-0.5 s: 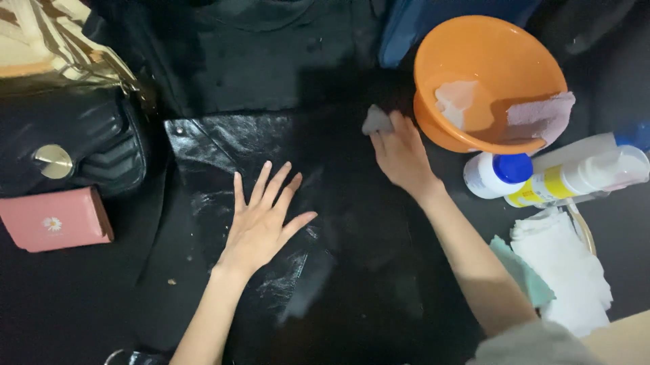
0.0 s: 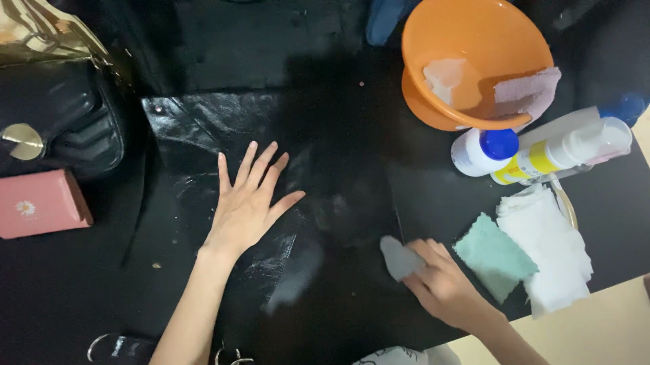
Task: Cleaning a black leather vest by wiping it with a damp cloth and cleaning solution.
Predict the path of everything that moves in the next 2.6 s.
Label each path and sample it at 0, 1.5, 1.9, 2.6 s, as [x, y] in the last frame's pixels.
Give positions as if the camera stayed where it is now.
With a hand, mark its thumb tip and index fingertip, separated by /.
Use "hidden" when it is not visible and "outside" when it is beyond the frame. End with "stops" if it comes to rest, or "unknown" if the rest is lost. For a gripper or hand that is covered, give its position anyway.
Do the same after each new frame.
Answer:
small grey wiping cloth: [400, 259] [356, 256] [395, 262] [380, 242]
left hand: [301, 197]/[287, 156] [306, 198]/[294, 160] [303, 200]/[292, 175] [265, 290]/[263, 270]
right hand: [405, 278]/[406, 283] [371, 266]/[380, 263] [397, 284]/[423, 297] [377, 280]/[379, 265]

